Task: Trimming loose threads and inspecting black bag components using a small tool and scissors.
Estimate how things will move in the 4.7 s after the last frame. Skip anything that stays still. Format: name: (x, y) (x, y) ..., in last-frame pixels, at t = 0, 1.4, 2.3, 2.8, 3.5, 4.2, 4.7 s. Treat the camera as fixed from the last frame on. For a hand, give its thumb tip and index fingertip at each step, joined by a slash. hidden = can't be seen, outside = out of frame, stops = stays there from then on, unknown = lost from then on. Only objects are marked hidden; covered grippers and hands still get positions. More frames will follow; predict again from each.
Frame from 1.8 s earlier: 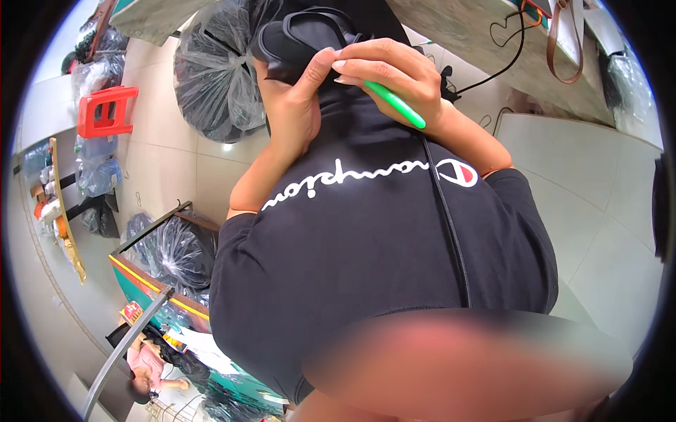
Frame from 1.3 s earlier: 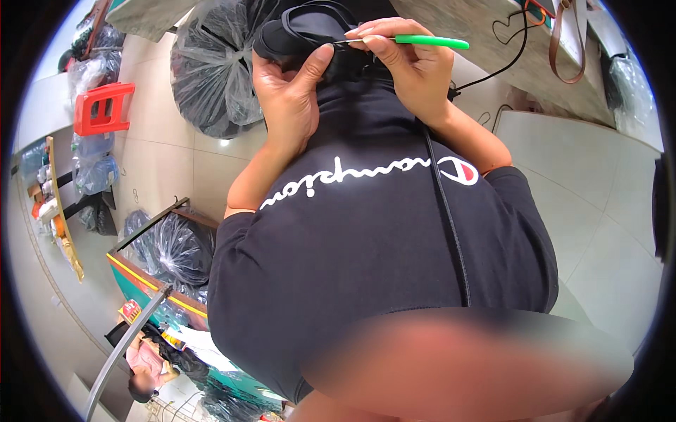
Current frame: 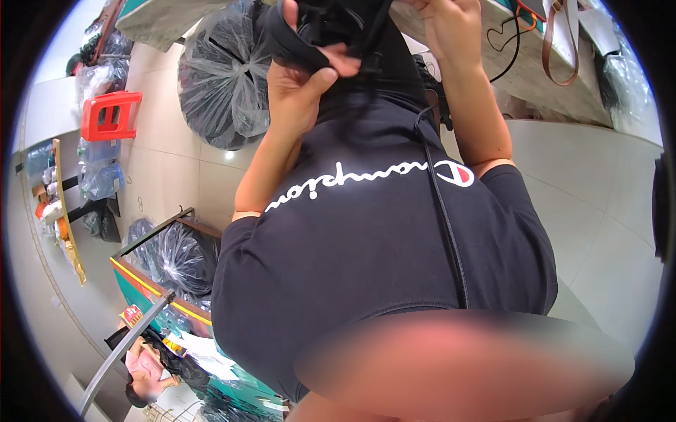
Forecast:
green-handled pointed tool: hidden (392, 69) (392, 58) (381, 59) (451, 45) (392, 56) (476, 17)
stack of black leather cutouts: (327, 32) (313, 52) (318, 53) (318, 55) (345, 57) (350, 55) (339, 30)
left hand: (338, 73)/(307, 14) (278, 39)/(302, 29) (282, 41)/(307, 27) (294, 40)/(334, 25) (264, 62)/(381, 48) (337, 50)/(369, 40) (290, 46)/(339, 22)
right hand: outside (355, 66)/(382, 62) (347, 64)/(379, 62) (346, 62)/(373, 65) (403, 25)/(430, 28) (384, 34)/(371, 18) outside

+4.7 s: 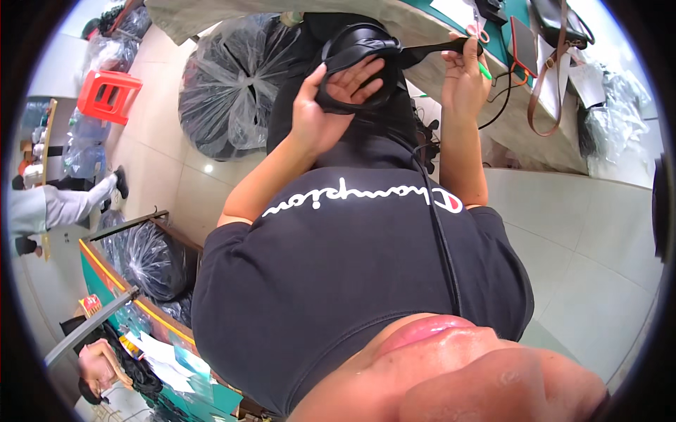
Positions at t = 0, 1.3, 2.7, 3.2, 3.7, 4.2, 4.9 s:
green-handled pointed tool: (482, 69) (491, 77) hidden outside outside outside outside
stack of black leather cutouts: (364, 58) outside hidden hidden hidden hidden hidden
right hand: (476, 43)/(466, 33) (489, 42)/(433, 42) unknown

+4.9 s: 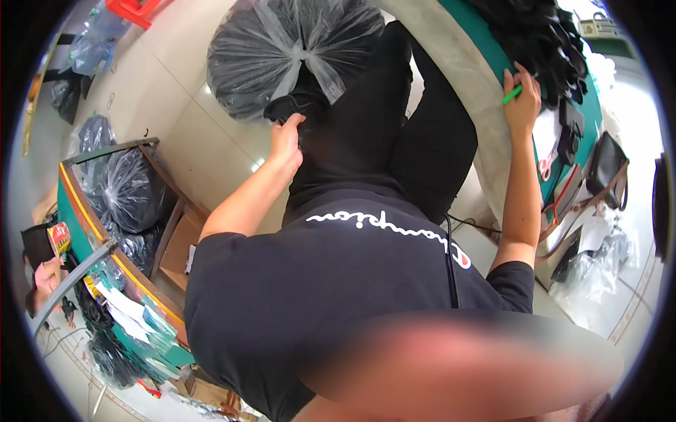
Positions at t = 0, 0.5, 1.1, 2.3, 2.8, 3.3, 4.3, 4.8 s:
green-handled pointed tool: (513, 94) (512, 86) hidden (497, 226) (497, 213) (491, 222) (505, 235) (496, 220)
stack of black leather cutouts: (296, 105) (239, 47) (474, 129) (450, 175) (460, 175) (467, 186) stops
left hand: (301, 114)/(301, 112) (161, 13)/(164, 3) (453, 14)/outside (436, 172)/(442, 158) (449, 183)/(462, 180) (446, 192)/(460, 188) (449, 194)/(462, 189) (451, 195)/(464, 192)
right hand: (509, 71)/(516, 64) (510, 68)/(518, 73) (518, 146)/(513, 132) (490, 216)/(476, 192) (481, 206)/(477, 198) (472, 215)/(471, 208) (491, 226)/(487, 219) (476, 216)/(472, 211)

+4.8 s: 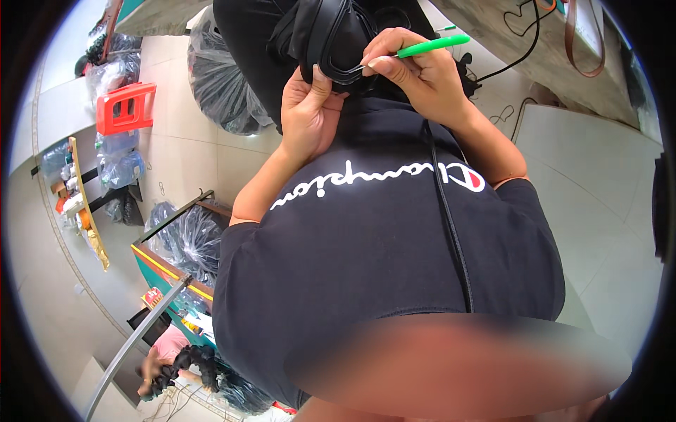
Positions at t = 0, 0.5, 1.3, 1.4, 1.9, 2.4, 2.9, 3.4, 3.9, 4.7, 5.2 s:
green-handled pointed tool: (425, 46) (431, 119) (578, 33) (536, 20) (422, 54) (409, 43) (608, 45) outside (403, 45) (402, 26) (401, 9)
stack of black leather cutouts: (336, 40) (341, 44) (320, 44) (329, 41) (328, 28) (328, 36) (328, 35) (337, 36) (316, 42) (339, 46) (343, 67)
left hand: (312, 71)/(332, 54) (320, 73)/(341, 58) (258, 77)/(264, 59) (271, 65)/(281, 50) (297, 46)/(315, 34) (305, 42)/(315, 39) (254, 47)/(269, 36) (321, 60)/(303, 39) (328, 72)/(306, 51) (311, 103)/(294, 83) (328, 55)/(348, 68)
right hand: (374, 64)/(371, 63) (379, 71)/(383, 55) (551, 28)/(554, 25) (495, 13)/(494, 4) (361, 63)/(357, 54) (364, 71)/(365, 70) (578, 28)/(568, 21) (435, 1)/(431, 4) (351, 61)/(348, 54) outside (367, 28)/(351, 36)

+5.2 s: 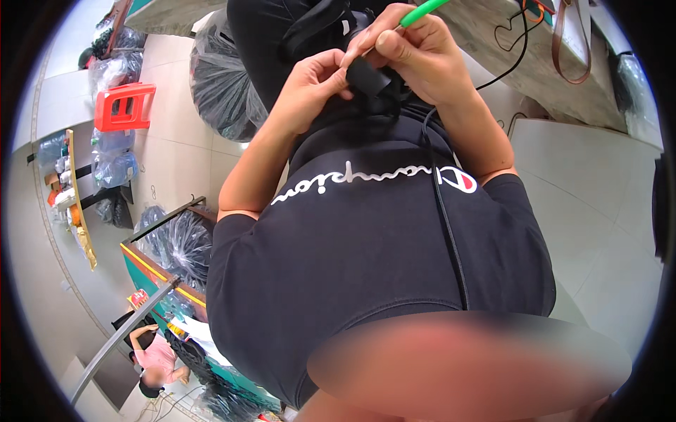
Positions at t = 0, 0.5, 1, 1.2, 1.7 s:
green-handled pointed tool: (418, 13) (454, 23) (519, 20) (424, 14) (415, 31)
stack of black leather cutouts: (359, 63) (359, 64) (348, 67) (349, 62) (342, 61)
left hand: (344, 54)/(359, 69) (346, 53)/(370, 60) (289, 55)/(330, 57) (324, 72)/(339, 60) (320, 55)/(341, 53)
right hand: (390, 26)/(373, 32) (434, 42)/(420, 44) (490, 25)/(496, 26) (403, 21)/(395, 21) (370, 38)/(358, 34)

